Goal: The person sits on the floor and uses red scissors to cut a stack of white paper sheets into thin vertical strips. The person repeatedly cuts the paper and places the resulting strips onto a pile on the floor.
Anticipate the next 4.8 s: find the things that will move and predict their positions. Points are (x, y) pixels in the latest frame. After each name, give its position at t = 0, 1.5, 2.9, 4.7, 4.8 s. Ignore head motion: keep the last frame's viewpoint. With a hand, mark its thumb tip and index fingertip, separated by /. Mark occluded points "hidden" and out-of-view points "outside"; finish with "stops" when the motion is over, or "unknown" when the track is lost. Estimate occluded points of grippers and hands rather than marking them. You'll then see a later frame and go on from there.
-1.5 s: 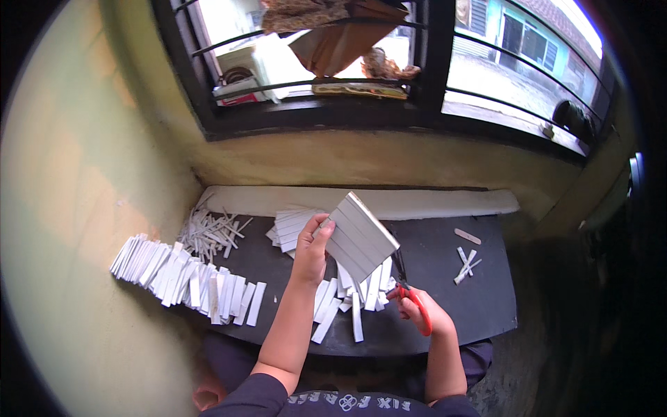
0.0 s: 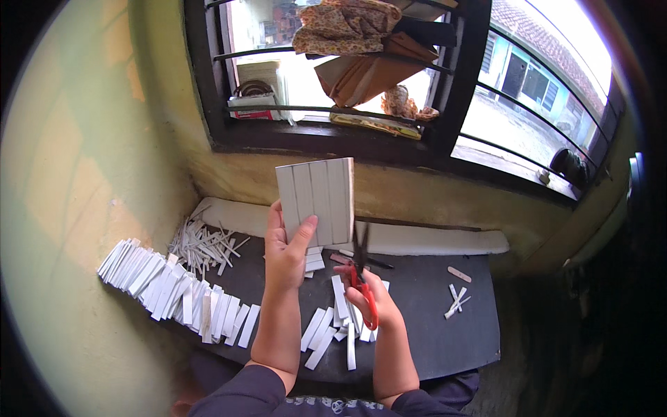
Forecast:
red-handled scissors: (361, 277) (374, 281) (371, 275) stops
lined white paper stack: (317, 203) (336, 225) (345, 211) (337, 209) (337, 209)
left hand: (313, 219)/(298, 196) (362, 248)/(354, 230) (360, 237)/(358, 236) (352, 236)/(352, 226) (352, 236)/(352, 226)
right hand: (340, 293)/(339, 272) (363, 297)/(355, 278) (361, 289)/(357, 277) (348, 287)/(365, 299) (348, 287)/(365, 299)

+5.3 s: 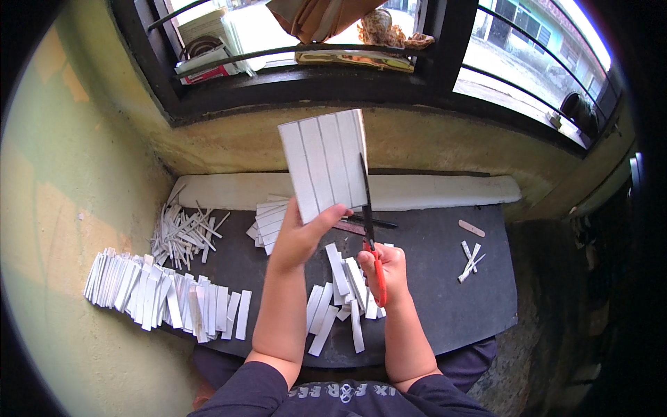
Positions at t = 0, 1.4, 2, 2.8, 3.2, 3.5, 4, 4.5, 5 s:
red-handled scissors: (372, 240) (366, 253) (363, 249) (423, 272) (452, 308) (451, 311) (449, 308) (452, 301) (387, 254)
lined white paper stack: (326, 164) (318, 207) (349, 222) (390, 244) (436, 287) (433, 287) (431, 285) (437, 259) (313, 171)
left hand: (332, 204)/(330, 177) (319, 202)/(319, 188) unknown
right hand: (350, 253)/(369, 271) (346, 265)/(360, 273) (345, 259)/(361, 277) (418, 281)/(400, 287) (448, 313)/(431, 320) (448, 313)/(433, 325) (449, 308)/(431, 326) (453, 304)/(433, 322) (382, 286)/(368, 256)

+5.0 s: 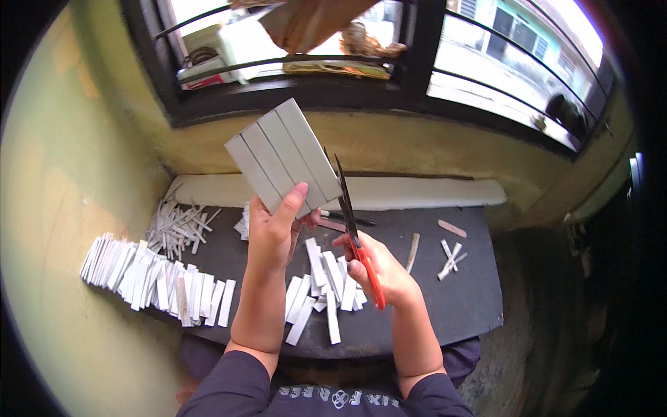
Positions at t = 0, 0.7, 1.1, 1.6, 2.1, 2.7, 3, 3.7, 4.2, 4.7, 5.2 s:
red-handled scissors: (355, 241) (358, 245) (361, 243) (360, 242) (359, 240) (360, 239) (357, 243) (351, 255) stops
lined white paper stack: (285, 161) (319, 167) (325, 170) (327, 172) (327, 171) (322, 170) (314, 175) (310, 206) stops
left hand: (303, 186)/(306, 179) (329, 186)/(332, 182) (337, 190)/(340, 184) (339, 192)/(342, 186) (339, 193)/(342, 186) (335, 188)/(334, 181) (314, 180)/(315, 172) (307, 182)/(301, 185) stops
right hand: (347, 267)/(341, 245) (348, 269)/(343, 246) (346, 268)/(345, 243) (347, 265)/(346, 248) (345, 261)/(350, 258) (339, 260)/(360, 265) (336, 265)/(361, 268) (342, 280)/(345, 262) (334, 280)/(348, 267) (330, 278)/(348, 271) (327, 272)/(349, 273)

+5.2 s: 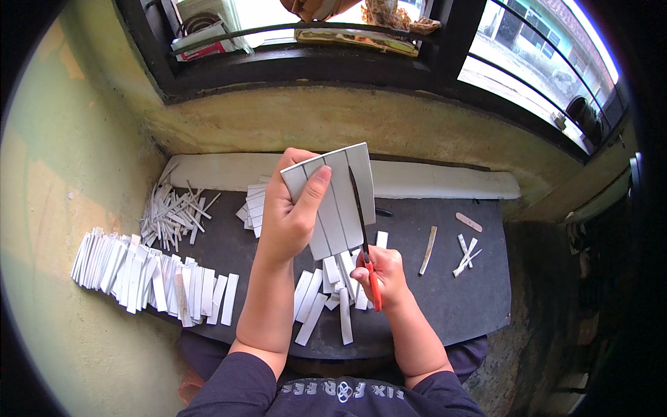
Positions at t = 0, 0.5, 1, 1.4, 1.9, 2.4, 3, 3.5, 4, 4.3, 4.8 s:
red-handled scissors: (367, 251) (366, 251) (374, 250) (374, 260) (377, 337) (359, 370) (351, 359) (350, 355) (350, 348) (357, 344) (440, 244)
lined white paper stack: (332, 202) (331, 202) (345, 217) (339, 229) (346, 324) (323, 355) (317, 356) (316, 353) (319, 340) (316, 334) (355, 334)
white paper strip: hidden hidden hidden hidden (391, 367) (355, 406) (339, 394) (333, 388) (335, 365) (333, 357) (348, 329)
right hand: (345, 274)/(366, 271) (345, 267)/(364, 269) (353, 264)/(366, 266) (356, 280)/(356, 272) (363, 350)/(357, 343) (359, 383)/(340, 375) (338, 371)/(346, 372) (338, 364)/(342, 369) (336, 355)/(346, 367) (349, 353)/(352, 366) (430, 254)/(438, 259)

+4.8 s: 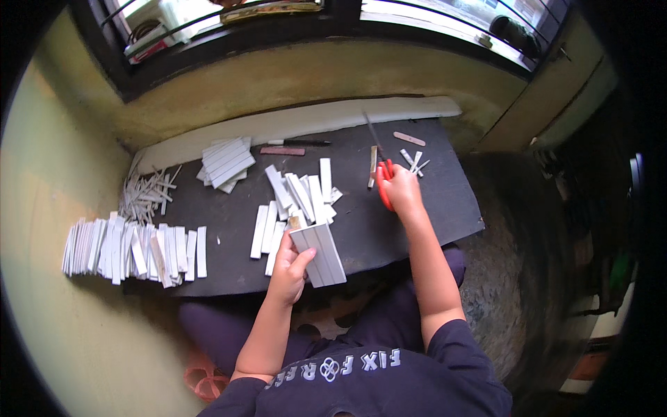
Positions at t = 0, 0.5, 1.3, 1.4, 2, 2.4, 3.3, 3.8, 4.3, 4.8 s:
red-handled scissors: (384, 162) (386, 172) (418, 174) (397, 186) (336, 220) (332, 224) (334, 244) (321, 258) (318, 254) (318, 254)
lined white paper stack: (319, 254) (334, 248) (325, 279) (310, 281) (308, 278) (289, 270) (265, 208) (228, 203) (265, 200) (264, 202)
thin brownish paper offcut: (372, 167) (378, 163) (425, 169) (424, 180) stops
white paper strip: (295, 224) (304, 218) (310, 222) (302, 224) (297, 231) (278, 236) (261, 268) stops
left hand: (310, 251)/(305, 225) (326, 241)/(330, 223) (334, 243)/(333, 241) (314, 245)/(305, 242) (303, 243)/(293, 244) (273, 236)/(269, 229) (272, 239)/(269, 227) (238, 233)/(229, 220) (271, 230)/(262, 215) (272, 233)/(262, 216)
right hand: (376, 171)/(387, 177) (387, 182)/(398, 182) (409, 186)/(416, 188) (391, 198)/(399, 199) (332, 237)/(346, 232) (330, 242)/(346, 236) (318, 263)/(322, 241) (314, 285)/(314, 260) (313, 277)/(309, 257) (313, 281)/(308, 254)

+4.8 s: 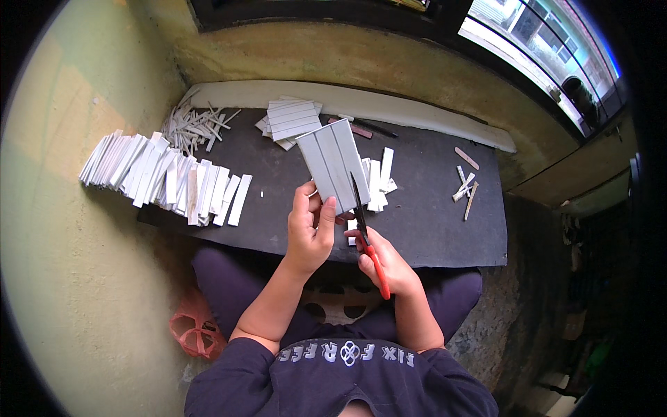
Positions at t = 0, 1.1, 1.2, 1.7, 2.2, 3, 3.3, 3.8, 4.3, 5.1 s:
red-handled scissors: (365, 236) (366, 235) (366, 236) (359, 229) (355, 225) (353, 235) (352, 236) (360, 239) (356, 236) (353, 233)
lined white paper stack: (333, 168) (336, 166) (336, 167) (328, 163) (323, 161) (307, 180) (306, 184) (333, 203) (328, 202) (323, 200)
left hand: (332, 201)/(325, 181) (335, 201)/(327, 184) (334, 201)/(327, 184) (327, 195)/(321, 179) (323, 192)/(319, 177) (296, 177)/(297, 170) (290, 178)/(292, 169) (324, 191)/(320, 185) (320, 192)/(318, 185) (315, 188)/(314, 178)
right hand: (354, 260)/(351, 234) (355, 261)/(351, 232) (355, 261)/(351, 232) (347, 255)/(351, 239) (344, 251)/(352, 239) (341, 258)/(367, 256) (345, 261)/(361, 253) (349, 261)/(353, 242) (340, 257)/(356, 247) (334, 251)/(357, 244)

